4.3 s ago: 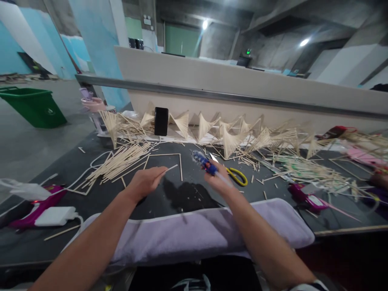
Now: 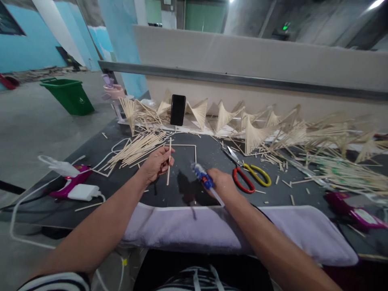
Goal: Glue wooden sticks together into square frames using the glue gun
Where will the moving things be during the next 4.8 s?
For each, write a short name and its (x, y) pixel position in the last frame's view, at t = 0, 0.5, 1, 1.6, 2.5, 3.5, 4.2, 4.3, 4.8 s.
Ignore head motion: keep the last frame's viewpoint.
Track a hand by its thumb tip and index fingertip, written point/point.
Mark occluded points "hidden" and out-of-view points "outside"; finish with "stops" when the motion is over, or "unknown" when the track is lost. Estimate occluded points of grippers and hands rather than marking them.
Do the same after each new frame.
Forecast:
blue hot glue gun: (203, 176) (230, 159) (235, 164) stops
single wooden stick: (169, 162) (166, 166) (171, 171) (185, 166) (182, 173) stops
left hand: (172, 152)/(174, 153) (172, 157)/(175, 157) (180, 164)/(181, 168) (185, 167)/(184, 168) (184, 172)/(182, 172) stops
right hand: (204, 181)/(208, 180) (229, 166)/(237, 160) (212, 156)/(208, 149) (204, 163)/(200, 155) (205, 160)/(197, 159) (199, 167)/(192, 164) (198, 167)/(193, 164) (197, 169)/(193, 165) (193, 173)/(191, 172)

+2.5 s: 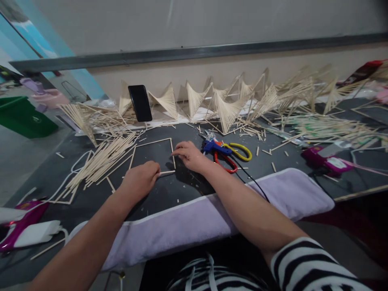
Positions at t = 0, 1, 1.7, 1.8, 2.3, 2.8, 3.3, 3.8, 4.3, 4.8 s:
left hand: (159, 173)/(157, 174) (161, 173)/(160, 175) (161, 172)/(160, 175) (161, 172)/(160, 175) (161, 174)/(160, 175) (130, 171)/(128, 173) (132, 177)/(128, 181) (135, 175)/(130, 179) (135, 176)/(129, 180) (128, 184)/(130, 178)
right hand: (180, 154)/(172, 155) (178, 161)/(170, 161) (176, 163)/(170, 161) (175, 165)/(170, 162) (172, 171)/(169, 170) stops

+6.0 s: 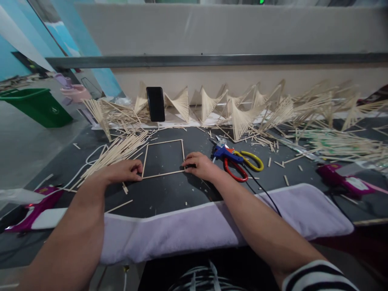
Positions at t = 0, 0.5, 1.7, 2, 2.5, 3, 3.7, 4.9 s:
left hand: (141, 179)/(139, 175) (142, 179)/(140, 175) (140, 180)/(140, 174) (140, 180)/(140, 174) (141, 179)/(140, 175) (140, 179)/(147, 168) (141, 179)/(144, 174) (141, 178)/(143, 172)

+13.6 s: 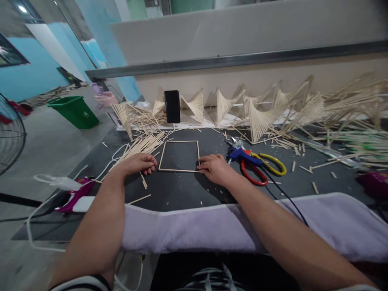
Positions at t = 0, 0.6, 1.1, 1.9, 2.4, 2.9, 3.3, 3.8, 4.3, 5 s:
left hand: (156, 166)/(157, 166) (158, 171)/(158, 168) (157, 175)/(158, 171) (158, 173)/(158, 171) (159, 171)/(163, 160) stops

